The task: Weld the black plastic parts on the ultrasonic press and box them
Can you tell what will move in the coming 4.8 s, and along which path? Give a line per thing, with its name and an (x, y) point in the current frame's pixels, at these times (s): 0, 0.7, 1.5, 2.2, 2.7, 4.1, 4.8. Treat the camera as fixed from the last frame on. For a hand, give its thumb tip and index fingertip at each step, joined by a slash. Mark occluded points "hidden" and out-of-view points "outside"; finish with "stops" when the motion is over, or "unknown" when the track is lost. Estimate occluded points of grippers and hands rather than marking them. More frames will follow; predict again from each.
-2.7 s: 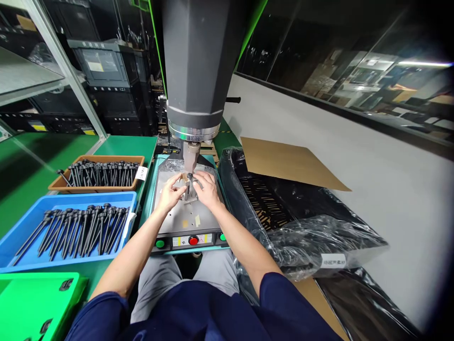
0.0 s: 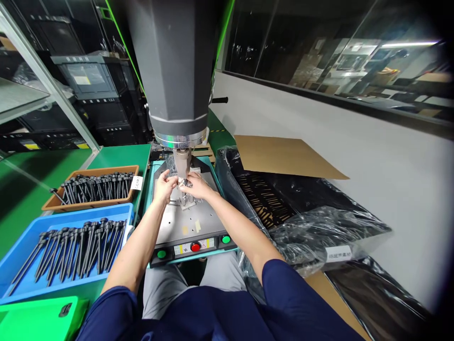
black plastic rod with capped head: (187, 184) (186, 183) (187, 187) (187, 187) (187, 187) (186, 186) (190, 215)
clear plastic film: (178, 180) (178, 179) (189, 189) (189, 189) (189, 189) (180, 189) (185, 190)
left hand: (178, 176)/(170, 170) (176, 179)/(174, 176) (159, 250)/(147, 239) (156, 250)/(146, 239) (180, 219)/(177, 212) (183, 190)/(179, 186) (170, 206)/(164, 202)
right hand: (181, 189)/(179, 179) (183, 191)/(183, 178) (228, 237)/(236, 223) (227, 239)/(235, 223) (231, 233)/(234, 224) (184, 183)/(183, 178) (185, 223)/(190, 213)

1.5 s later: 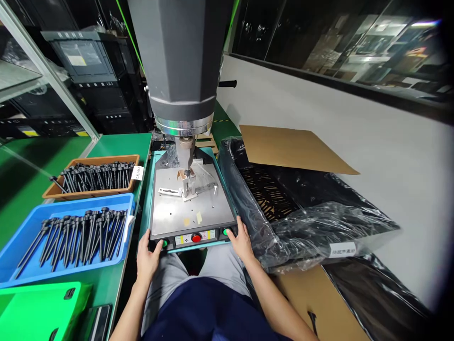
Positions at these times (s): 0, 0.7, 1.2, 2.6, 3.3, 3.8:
black plastic rod with capped head: (188, 176) (188, 176) (188, 176) (188, 177) (192, 208) (174, 217)
left hand: (160, 240)/(148, 229) (157, 240)/(147, 228) (182, 210)/(179, 203) (185, 182)/(181, 178) (172, 197)/(166, 193) (174, 231)/(174, 230)
right hand: (229, 229)/(238, 216) (228, 230)/(237, 216) (233, 225)/(236, 216) (186, 174)/(185, 169) (187, 215)/(192, 206) (177, 218)/(181, 207)

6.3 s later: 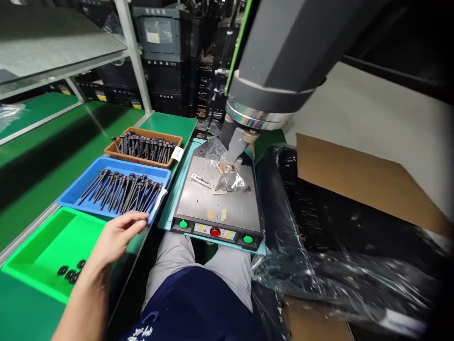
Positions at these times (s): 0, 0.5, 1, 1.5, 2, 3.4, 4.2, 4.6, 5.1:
black plastic rod with square head: hidden (266, 245) (234, 228) (240, 232) (244, 237) (226, 217) (226, 175) stops
small black plastic cap: (145, 221) (222, 226) (216, 222) (222, 219) (225, 221) (231, 207) (228, 168) stops
clear plastic film: (226, 174) (226, 174) (226, 174) (226, 174) (226, 174) (226, 174) (220, 163) (220, 159) (219, 159)
left hand: (146, 225)/(146, 216) (222, 233)/(223, 221) (216, 227)/(217, 217) (219, 222)/(220, 212) (220, 225)/(222, 213) (218, 197)/(213, 198) (222, 170)/(217, 165) (217, 157)/(215, 153) (217, 160)/(214, 156)

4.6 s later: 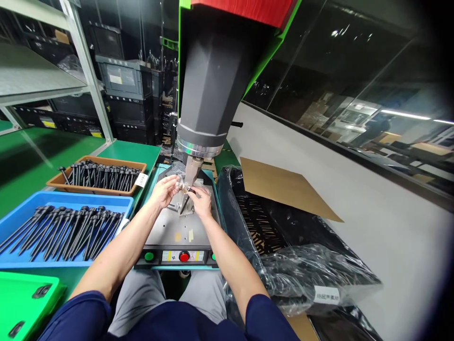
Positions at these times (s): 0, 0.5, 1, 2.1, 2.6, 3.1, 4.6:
clear plastic film: (181, 182) (180, 182) (186, 195) (190, 192) (190, 192) (190, 192) (184, 195)
left hand: (178, 181)/(176, 177) (178, 184)/(175, 180) (185, 197)/(181, 190) (175, 205)/(174, 205) (149, 250)/(145, 233) (149, 239)/(146, 231) (186, 198)/(182, 196)
right hand: (189, 191)/(188, 189) (189, 189)/(186, 189) (195, 200)/(195, 190) (199, 219)/(197, 219) (216, 253)/(225, 240) (218, 253)/(224, 240) (190, 191)/(189, 186)

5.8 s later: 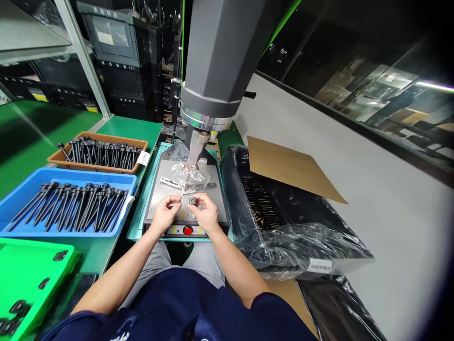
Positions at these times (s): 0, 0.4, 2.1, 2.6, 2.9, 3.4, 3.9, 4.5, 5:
black plastic rod with square head: hidden hidden hidden hidden hidden (204, 220) (187, 217) (187, 220) (190, 220)
small black plastic cap: hidden hidden (59, 261) (15, 276) (59, 230) (176, 220) (176, 214) (183, 215) (188, 216)
left hand: (182, 204)/(181, 200) (185, 217)/(183, 216) (57, 276)/(60, 271) (46, 274)/(37, 274) (60, 235)/(55, 228) (175, 222)/(172, 214) (178, 219)/(173, 209) (180, 219)/(180, 212) (187, 221)/(187, 213)

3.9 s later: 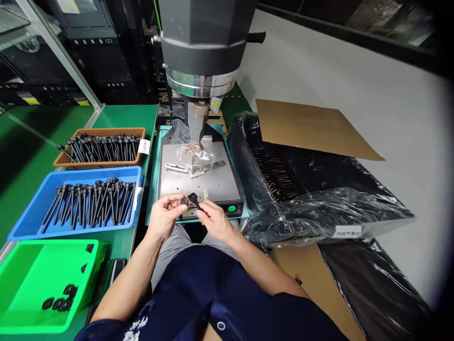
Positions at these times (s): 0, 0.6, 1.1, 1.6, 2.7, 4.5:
black plastic rod with square head: (197, 203) (198, 206) (201, 205) (205, 185) (198, 150) (196, 153)
small black plastic cap: (184, 202) (192, 201) (198, 201) (204, 177) (197, 145) (197, 148)
left hand: (187, 207)/(181, 197) (190, 206)/(189, 199) (197, 207)/(197, 199) (188, 172)/(185, 164) (199, 155)/(187, 142) (198, 161)/(189, 146)
right hand: (198, 211)/(193, 211) (201, 213)/(194, 212) (200, 211)/(198, 215) (203, 176)/(202, 174) (195, 149)/(196, 142) (205, 180)/(204, 182)

